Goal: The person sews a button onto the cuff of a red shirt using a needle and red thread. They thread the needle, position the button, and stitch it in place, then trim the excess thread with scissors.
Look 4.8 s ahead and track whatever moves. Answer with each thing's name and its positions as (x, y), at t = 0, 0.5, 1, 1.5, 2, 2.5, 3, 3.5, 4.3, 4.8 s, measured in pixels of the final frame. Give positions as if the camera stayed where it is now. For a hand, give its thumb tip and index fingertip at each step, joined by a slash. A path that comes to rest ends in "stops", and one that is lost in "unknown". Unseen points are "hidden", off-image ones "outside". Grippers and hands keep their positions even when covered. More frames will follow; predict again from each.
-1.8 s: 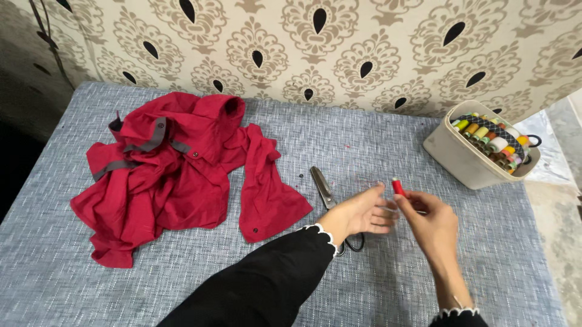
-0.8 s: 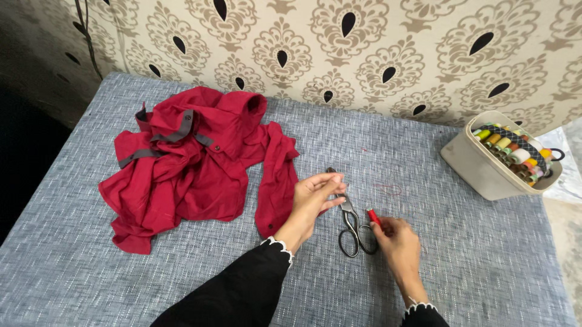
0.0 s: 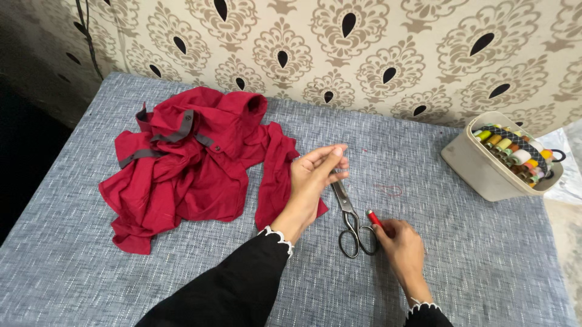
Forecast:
left hand: (337, 152)/(345, 148) (360, 176)/(360, 168) (359, 192)/(364, 184) (352, 182)/(355, 181) (348, 180)/(353, 179) (350, 181)/(357, 181) (351, 180)/(358, 181) (352, 181)/(357, 180) (352, 186)/(357, 185) (351, 185)/(355, 186)
right hand: (376, 227)/(383, 226) (376, 195)/(377, 186) (370, 189)/(364, 189) (363, 194)/(365, 176) (360, 196)/(355, 189) (361, 196)/(356, 190) (359, 197)/(357, 189) (359, 197)/(357, 190) (360, 199)/(360, 192) (366, 191)/(365, 181)

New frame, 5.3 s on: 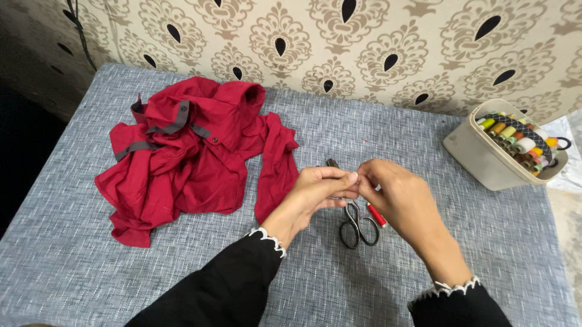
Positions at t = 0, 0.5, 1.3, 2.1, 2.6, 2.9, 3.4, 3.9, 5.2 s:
black-handled metal scissors: (352, 211) (352, 211) (352, 211) (352, 211) (352, 211) (352, 211) (352, 211) (352, 211) (351, 196)
sewing needle with red thread: hidden hidden hidden (269, 146) (248, 140) (232, 127) (212, 128) (228, 139) hidden
left hand: (353, 176)/(357, 181) (345, 172)/(353, 186) (331, 165)/(336, 163) (279, 150)/(284, 151) (256, 142)/(262, 143) (243, 130)/(249, 130) (224, 130)/(227, 132) (231, 145)/(235, 148) (337, 220)/(335, 211)
right hand: (359, 182)/(364, 174) (361, 176)/(364, 169) (349, 183)/(342, 186) (370, 204)/(367, 204) (363, 204)/(363, 206) (362, 205)/(362, 205) (360, 209)/(359, 207) (355, 213)/(357, 206) (358, 225)/(368, 220)

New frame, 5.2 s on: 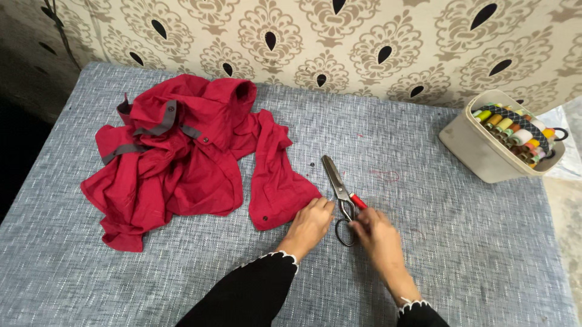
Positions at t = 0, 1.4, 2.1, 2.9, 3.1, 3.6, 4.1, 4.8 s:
black-handled metal scissors: (343, 197) (375, 259) (367, 255) (360, 230) (357, 226) (348, 237) stops
left hand: (332, 217)/(330, 208) (327, 207)/(326, 206) (325, 209)/(324, 207) (326, 210)/(325, 206) (325, 208)/(325, 203) (319, 210)/(319, 206) (316, 207)/(318, 202) (326, 204)/(329, 204)
right hand: (353, 222)/(363, 217) (385, 271)/(386, 293) (371, 267)/(375, 288) (368, 260)/(377, 241) (365, 251)/(374, 228) (324, 217)/(325, 197) (342, 208)/(333, 212) (337, 203)/(335, 194)

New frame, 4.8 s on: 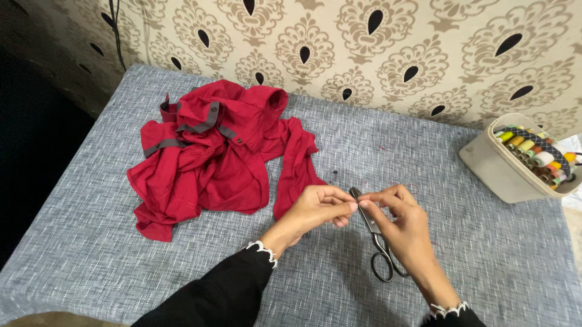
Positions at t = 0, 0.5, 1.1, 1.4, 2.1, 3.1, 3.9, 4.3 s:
left hand: (353, 206)/(355, 206) (348, 196)/(351, 196) (351, 198)/(355, 198) (350, 200)/(355, 200) (344, 196)/(346, 198) (348, 195)/(349, 191) (351, 189)/(354, 186) (350, 186)/(350, 182)
right hand: (364, 206)/(362, 198) (365, 210)/(366, 189) (363, 204)/(367, 195) (371, 202)/(375, 195) (380, 202)/(377, 186) (380, 194)/(365, 191) (378, 191)/(374, 186) (371, 198)/(372, 178)

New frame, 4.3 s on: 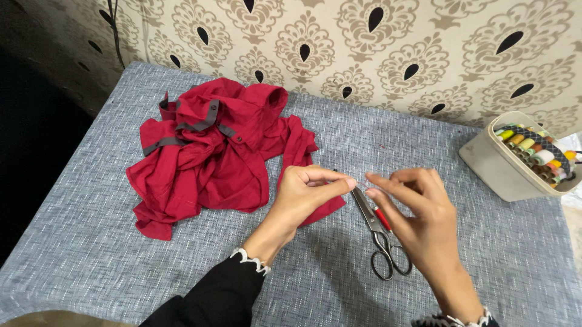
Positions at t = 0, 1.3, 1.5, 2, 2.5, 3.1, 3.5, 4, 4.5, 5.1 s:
left hand: (349, 185)/(350, 181) (349, 185)/(347, 182) (346, 181)/(342, 178) (345, 184)/(342, 185) (326, 168)/(323, 169) (247, 158)/(250, 148) (275, 175)/(261, 154) (345, 196)/(344, 197) (345, 196)/(347, 193) (341, 187)/(345, 189)
right hand: (371, 196)/(371, 177) (356, 193)/(363, 187) (353, 194)/(362, 190) (348, 200)/(359, 196) (348, 195)/(362, 187) (380, 184)/(390, 173) (353, 200)/(365, 185) (354, 199)/(366, 186) (387, 268)/(398, 244) (380, 252)/(395, 248)

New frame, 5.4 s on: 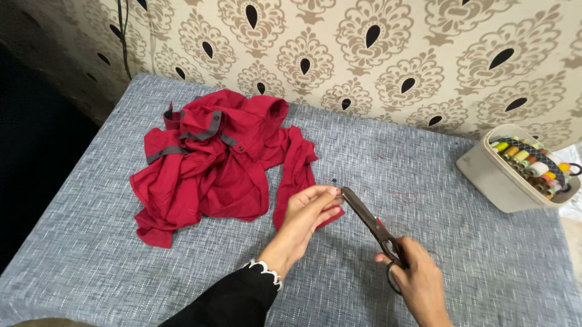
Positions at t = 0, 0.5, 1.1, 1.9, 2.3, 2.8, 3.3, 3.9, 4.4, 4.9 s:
black-handled metal scissors: (380, 234) (379, 231) (377, 224) (372, 228) (363, 222) stops
left hand: (331, 191)/(339, 192) (331, 192)/(338, 189) (333, 190)/(338, 189) (331, 192)/(335, 191) (333, 188)/(338, 190) (330, 188)/(339, 193) (258, 179)/(268, 181) (270, 213)/(272, 212) (287, 232)/(289, 217) (296, 215)/(300, 200)
right hand: (376, 257)/(400, 252) (376, 254)/(394, 242) (377, 249)/(398, 240) (372, 249)/(385, 235) (366, 246)/(377, 228) (333, 195)/(322, 197) (386, 190)/(382, 184) (394, 198)/(380, 191) (421, 190)/(417, 188) (318, 238)/(314, 227)

